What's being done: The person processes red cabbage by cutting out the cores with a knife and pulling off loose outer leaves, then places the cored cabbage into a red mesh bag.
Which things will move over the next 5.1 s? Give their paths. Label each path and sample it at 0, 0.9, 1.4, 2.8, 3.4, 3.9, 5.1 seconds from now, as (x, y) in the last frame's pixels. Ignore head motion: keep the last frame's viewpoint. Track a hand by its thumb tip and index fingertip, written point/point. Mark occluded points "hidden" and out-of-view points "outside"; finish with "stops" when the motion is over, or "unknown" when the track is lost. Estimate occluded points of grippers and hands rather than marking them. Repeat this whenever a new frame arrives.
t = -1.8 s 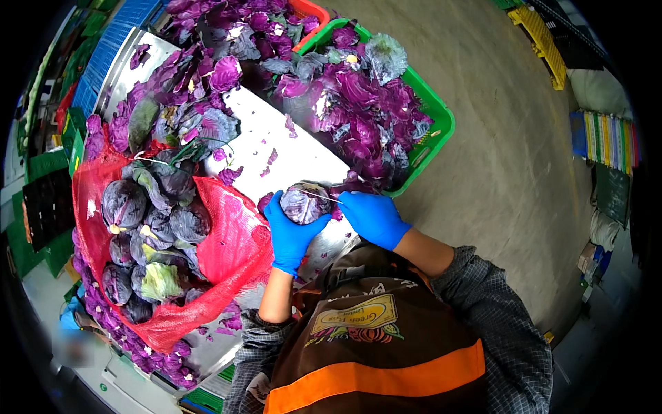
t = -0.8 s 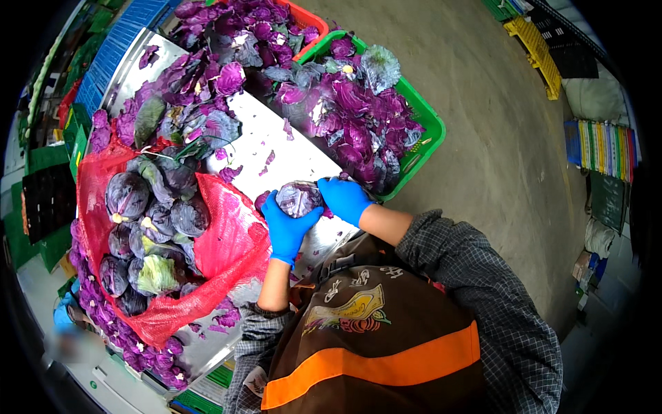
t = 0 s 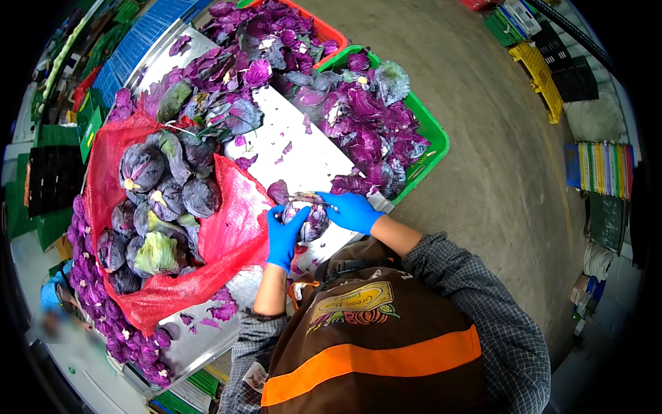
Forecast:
red cabbage head: (306, 218) (314, 213) (317, 204) (315, 203) (314, 205) (316, 204) (312, 210)
knife: (311, 200) (318, 125) (328, 181) (328, 167) (327, 176) stops
large purple cabbage leaf: hidden (306, 157) (261, 166) stops
left hand: (307, 211)/(285, 206) (320, 222)/(294, 196) (319, 205)/(299, 186) (321, 204)/(296, 189) (322, 213)/(299, 191) (320, 206)/(289, 194) (316, 219)/(298, 193)
right hand: (328, 208)/(320, 195) (328, 145)/(338, 126) (330, 192)/(327, 176) (339, 179)/(339, 170) (333, 200)/(339, 197) (337, 183)/(333, 169) (323, 198)/(329, 190)

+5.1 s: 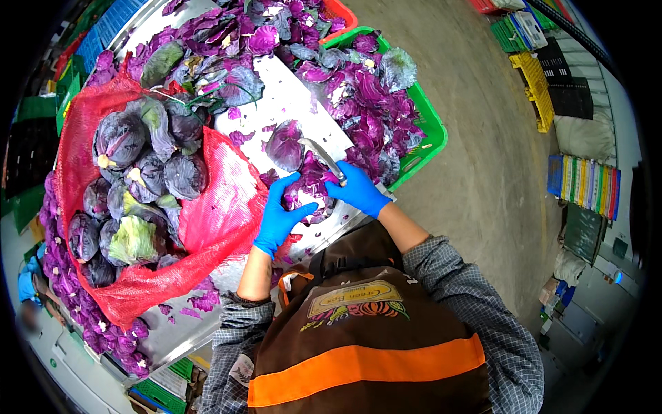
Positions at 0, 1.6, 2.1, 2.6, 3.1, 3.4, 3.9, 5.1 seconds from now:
red cabbage head: (309, 197) (309, 191) (311, 195) (313, 194) (314, 193) (316, 193) (320, 195) (315, 181)
knife: (326, 159) (345, 139) (324, 177) (329, 171) (351, 150) (323, 166) (343, 150) (335, 159)
left hand: (314, 207)/(295, 177) (315, 191)/(288, 183) (318, 189)/(291, 195) (321, 192)/(291, 194) (315, 201)/(294, 183) (322, 205)/(301, 178) (329, 204)/(306, 171) (336, 200)/(297, 160)
right hand: (322, 184)/(327, 175) (339, 165)/(349, 156) (335, 192)/(339, 174) (337, 187)/(342, 172) (344, 168)/(354, 158) (328, 198)/(339, 181) (350, 174)/(359, 179) (329, 188)/(333, 168)

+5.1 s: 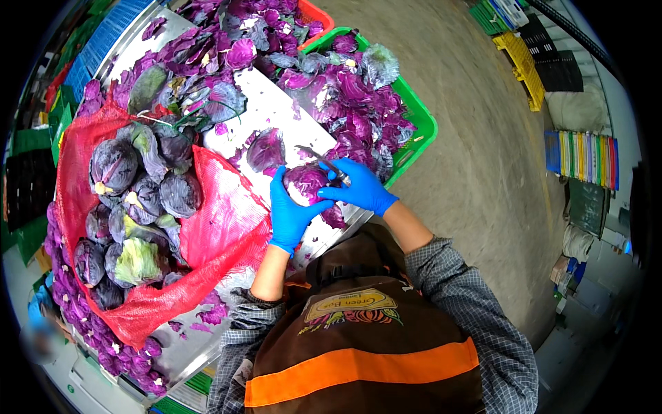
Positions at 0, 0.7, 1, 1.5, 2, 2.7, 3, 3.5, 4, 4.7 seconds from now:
red cabbage head: (307, 186) (315, 185) (313, 187) (314, 189) (296, 193) (311, 184) (308, 187) (312, 181) (309, 174) (310, 175)
knife: (325, 162) (315, 161) (325, 156) (314, 159) (340, 138) (320, 155) (325, 149) (335, 136) (336, 176) (362, 149)
left hand: (330, 203)/(287, 168) (335, 206)/(291, 166) (335, 203)/(287, 175) (328, 211)/(291, 166) (311, 194)/(273, 183) (328, 205)/(289, 166) (331, 200)/(280, 178) (331, 204)/(292, 158) (331, 182)/(286, 156) (333, 187)/(287, 160)
right hand: (322, 191)/(325, 171) (319, 187)/(327, 175) (331, 175)/(340, 168) (319, 180)/(323, 174) (332, 168)/(337, 167) (328, 175)/(333, 171) (318, 174)/(320, 163) (334, 154)/(340, 151) (352, 187)/(354, 185) (358, 164)/(364, 156)

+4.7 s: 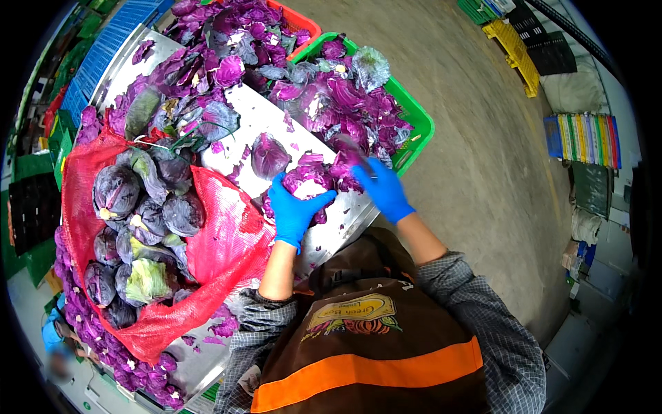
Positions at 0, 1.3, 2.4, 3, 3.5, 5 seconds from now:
red cabbage head: (308, 186) (311, 183) (301, 200) (307, 196) (309, 192) (304, 195)
knife: (357, 155) (314, 167) (327, 143) (310, 161) (307, 168) (331, 193)
left hand: (332, 196)/(284, 173) (327, 204)/(288, 164) (320, 216)/(276, 186) (330, 210)/(282, 187) (321, 214)/(280, 173) (328, 208)/(275, 181)
right hand: (355, 171)/(360, 162) (313, 192)/(317, 160) (318, 172)/(326, 156) (323, 193)/(325, 181) (312, 198)/(318, 168) (340, 190)/(339, 183)

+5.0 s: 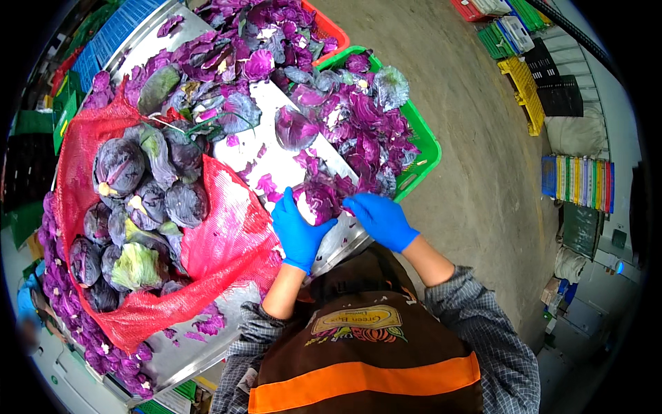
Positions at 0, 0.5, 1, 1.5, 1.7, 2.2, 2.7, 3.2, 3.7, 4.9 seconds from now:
red cabbage head: (313, 204) (315, 200) (299, 209) (313, 202) (312, 202) (309, 203) (302, 212) stops
knife: (341, 206) (350, 200) (333, 167) (317, 193) (312, 197) (299, 190) (327, 182) (330, 184) (332, 184) (317, 191)
left hand: (334, 220)/(287, 186) (334, 220)/(288, 187) (320, 224)/(279, 199) (331, 218)/(293, 189) (328, 217)/(294, 189) (327, 219)/(294, 191) (321, 229)/(282, 200) (323, 229)/(282, 203) (319, 233)/(284, 200) (325, 234)/(303, 200)
right hand: (351, 204)/(350, 197) (358, 203)/(359, 203) (333, 172)/(343, 163) (337, 210)/(333, 190) (330, 210)/(328, 192) (317, 198)/(321, 180) (324, 186)/(327, 176) (318, 214)/(323, 195) (322, 218)/(322, 203) (319, 209)/(325, 194)

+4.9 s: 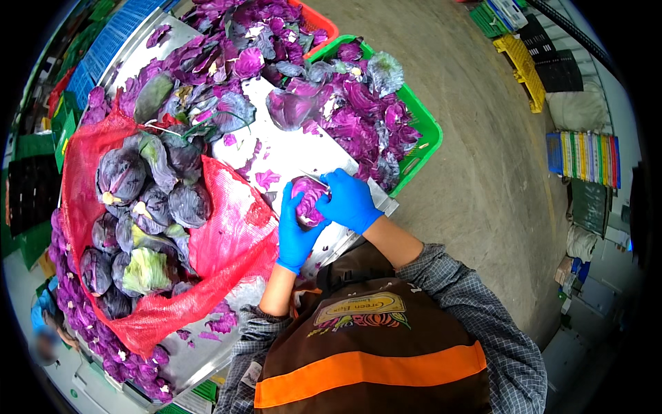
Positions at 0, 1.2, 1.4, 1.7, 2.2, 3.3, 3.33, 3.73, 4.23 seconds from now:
red cabbage head: (309, 201) (301, 213) (304, 216) (300, 214) (283, 221) (323, 218) (324, 218) (309, 233) (209, 334)
knife: (318, 181) (317, 177) (321, 188) (325, 166) (328, 155) (340, 131) (347, 149) (322, 170) (336, 116)
left hand: (329, 223)/(304, 191) (320, 234)/(284, 193) (320, 237)/(293, 196) (316, 237)/(287, 196) (287, 242)/(260, 207) (291, 231)/(310, 198) (291, 230)/(311, 198) (298, 235)/(315, 211) (201, 344)/(194, 315)
right hand: (321, 199)/(326, 183) (318, 211)/(320, 190) (321, 209)/(328, 201) (326, 192)/(334, 193) (322, 188)/(322, 163) (343, 182)/(334, 154) (344, 186)/(332, 158) (330, 194)/(323, 187) (335, 108)/(332, 105)

